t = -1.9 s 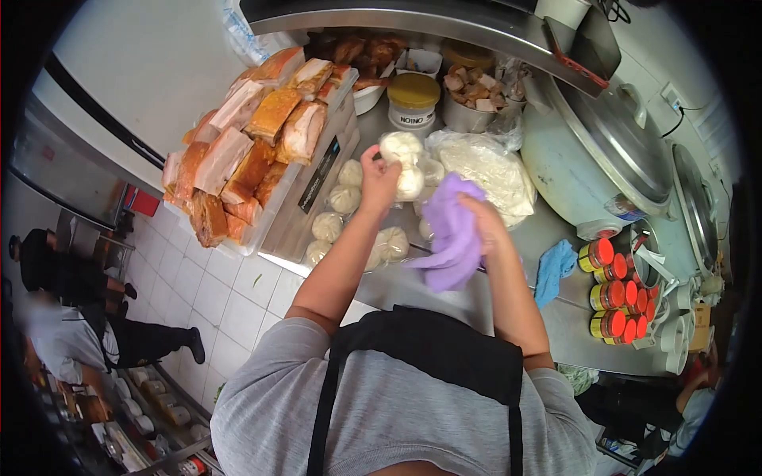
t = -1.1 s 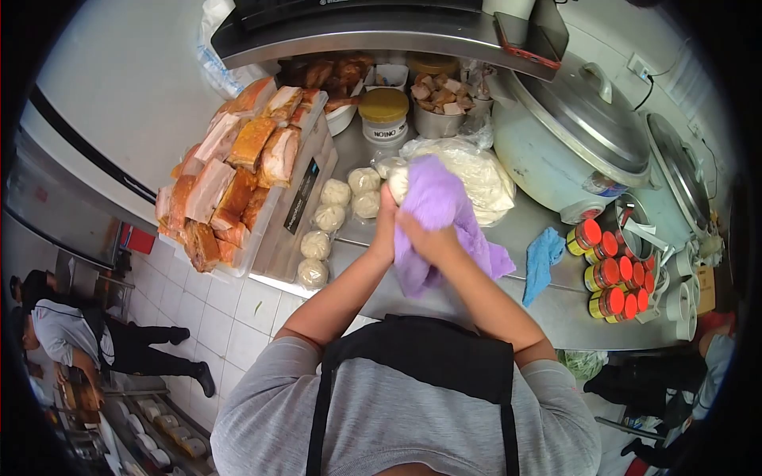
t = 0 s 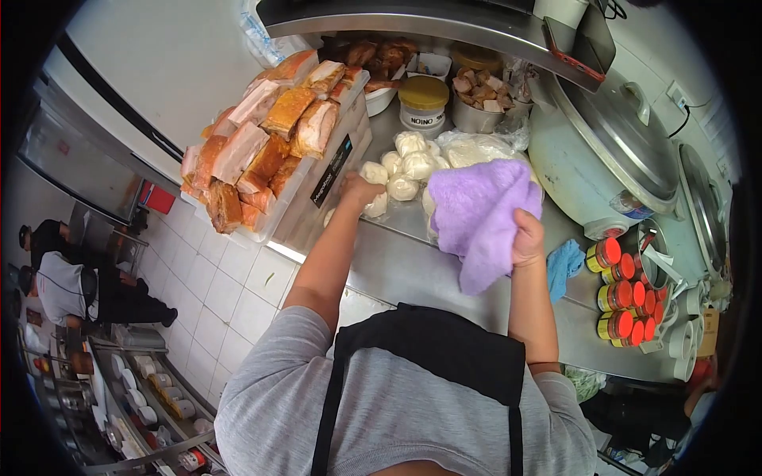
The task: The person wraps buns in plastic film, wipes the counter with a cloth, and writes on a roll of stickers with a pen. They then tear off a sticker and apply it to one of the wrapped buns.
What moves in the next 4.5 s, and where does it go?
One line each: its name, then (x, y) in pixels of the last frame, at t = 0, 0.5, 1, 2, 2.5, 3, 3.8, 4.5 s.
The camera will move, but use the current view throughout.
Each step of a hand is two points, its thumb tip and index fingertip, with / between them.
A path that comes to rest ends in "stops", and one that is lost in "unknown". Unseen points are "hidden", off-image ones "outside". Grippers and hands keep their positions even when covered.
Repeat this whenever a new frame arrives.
purple cloth: (482, 217) (464, 196) (510, 227) (452, 237) (533, 234) (651, 69) (643, 106) (643, 106)
plastic-wrapped pair of buns: (374, 188) (439, 185) (445, 147) (450, 175) stops
plastic-wrapped pair of buns: (331, 218) (331, 218) (331, 218) (419, 217) (368, 207) (357, 221) (367, 207) (366, 212)
paper cup of rubber bands: (560, 11) (560, 11) (560, 11) (560, 11) (560, 11) (560, 11) (638, 18) (523, 248)
left hand: (380, 189)/(350, 175) (452, 201)/(432, 174) (439, 137)/(419, 130) (437, 228)/(412, 202) (374, 201)/(355, 180) (358, 211)/(342, 199) (373, 196)/(352, 183) (522, 245)/(523, 239)
right hand: (518, 212)/(496, 193) (461, 162)/(451, 156) (562, 211)/(540, 195) (427, 212)/(425, 205) (576, 219)/(583, 205) unknown

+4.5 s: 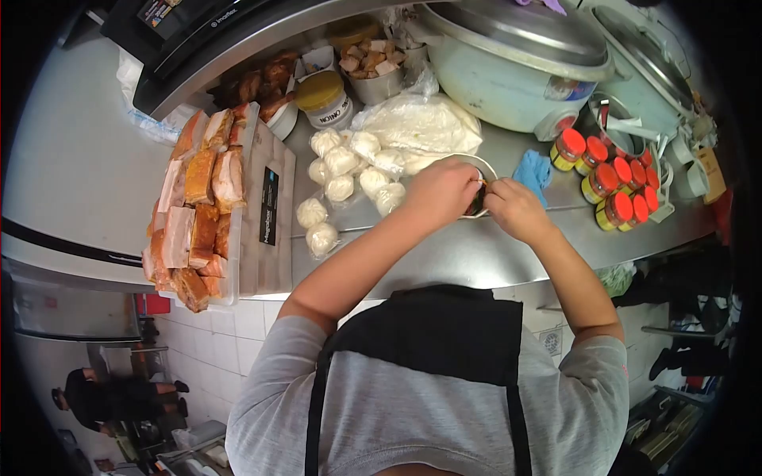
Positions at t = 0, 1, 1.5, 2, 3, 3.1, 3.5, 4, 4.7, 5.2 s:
plastic-wrapped pair of buns: (330, 181) (330, 181) (330, 181) (330, 181) (330, 181) (330, 181) (330, 181) (330, 181) (318, 169) (327, 176)
plastic-wrapped pair of buns: (333, 151) (333, 151) (333, 151) (333, 151) (333, 151) (333, 151) (333, 151) (333, 151) (305, 145) (314, 144)
paper cup of rubber bands: (469, 187) (454, 191) stops
roll of white stickers: hidden (467, 177) (454, 182) (457, 205) (507, 185) stops
left hand: (464, 185)/(462, 179) (469, 199)/(464, 187) (454, 194)/(458, 187) (458, 212)/(447, 214) (507, 203)/(504, 193) (513, 206)/(510, 187) (430, 199)/(413, 190) (358, 192)/(344, 179) (344, 180)/(343, 165) (392, 175)/(380, 158)
right hand: (493, 207)/(494, 204) (483, 160)/(485, 161) (479, 175)/(474, 160) (468, 216)/(466, 194) (655, 140)/(658, 143) (657, 141)/(659, 143) (658, 140)/(662, 140) (682, 128)/(687, 133) unknown

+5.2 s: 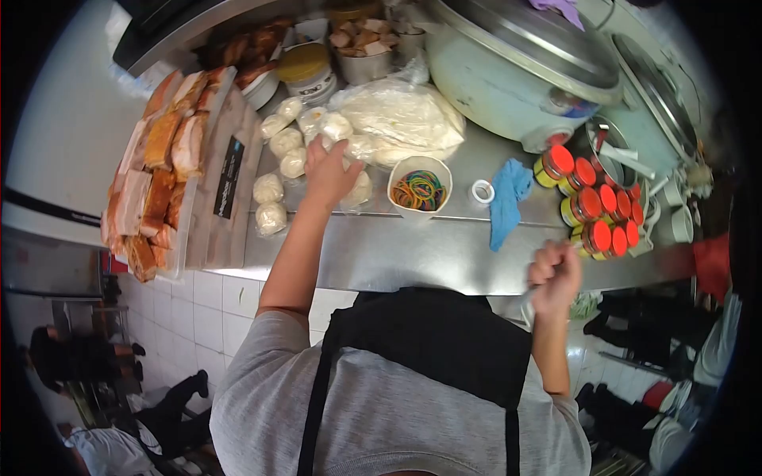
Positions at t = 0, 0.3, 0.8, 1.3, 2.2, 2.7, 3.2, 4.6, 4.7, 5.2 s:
roll of white stickers: (482, 192) (482, 192) (482, 192) (482, 192) (482, 192) (482, 192) (480, 197) (479, 226) stops
black pen with clear cap: (545, 276) (529, 259) (543, 247) (540, 229) (500, 231) (478, 193) (490, 193) (516, 261) (525, 262) (513, 270)
left hand: (358, 162)/(348, 142) (479, 259)/(478, 255) (383, 212)/(374, 210) (432, 184)/(425, 174) (476, 244)/(454, 242) (463, 213)/(462, 204) (468, 220)/(472, 227) (471, 259)/(464, 255) stops
right hand: (575, 246)/(565, 258) (536, 247)/(512, 262) (560, 231)/(537, 244) (556, 214)/(528, 223) (524, 229)/(521, 225) (487, 209)/(492, 197) (484, 210)/(484, 204) (501, 249)/(499, 251) (496, 254)/(497, 258) (483, 259)/(491, 270)

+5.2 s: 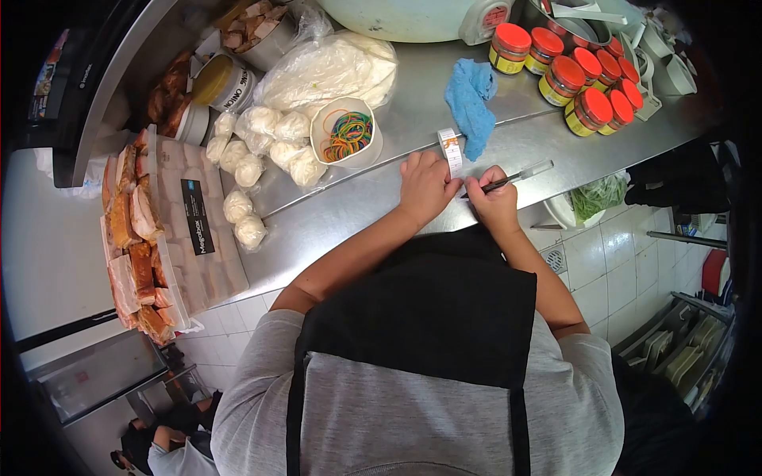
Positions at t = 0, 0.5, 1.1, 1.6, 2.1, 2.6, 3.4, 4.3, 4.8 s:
black pen with clear cap: (508, 180) (506, 182) (503, 183) (504, 182) (504, 182) (506, 182) (506, 181) (512, 195) (508, 182)
right hand: (468, 180)/(483, 189) (467, 181)/(480, 188) (466, 182)/(479, 189) (466, 182)/(479, 189) (468, 182)/(480, 190) (470, 180)/(482, 190) (470, 180)/(482, 189) (485, 181)/(486, 185) (478, 176)/(484, 178)

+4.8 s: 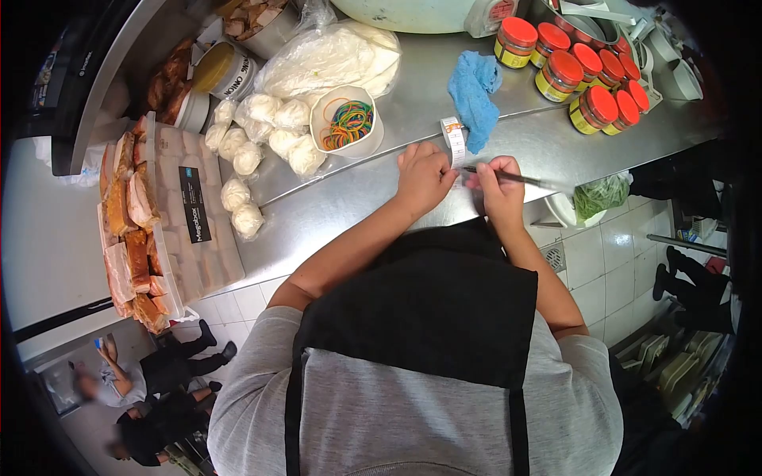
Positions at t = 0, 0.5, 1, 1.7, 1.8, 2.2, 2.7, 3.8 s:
black pen with clear cap: (510, 176) (492, 224) (513, 174) (510, 177) (510, 177) (511, 176) (493, 174) (512, 181)
right hand: (480, 168)/(486, 172) (466, 209)/(471, 201) (471, 166)/(484, 174) (472, 168)/(484, 177) (472, 168)/(485, 176) (474, 167)/(486, 176) (462, 154)/(469, 147) (473, 175)/(484, 185)

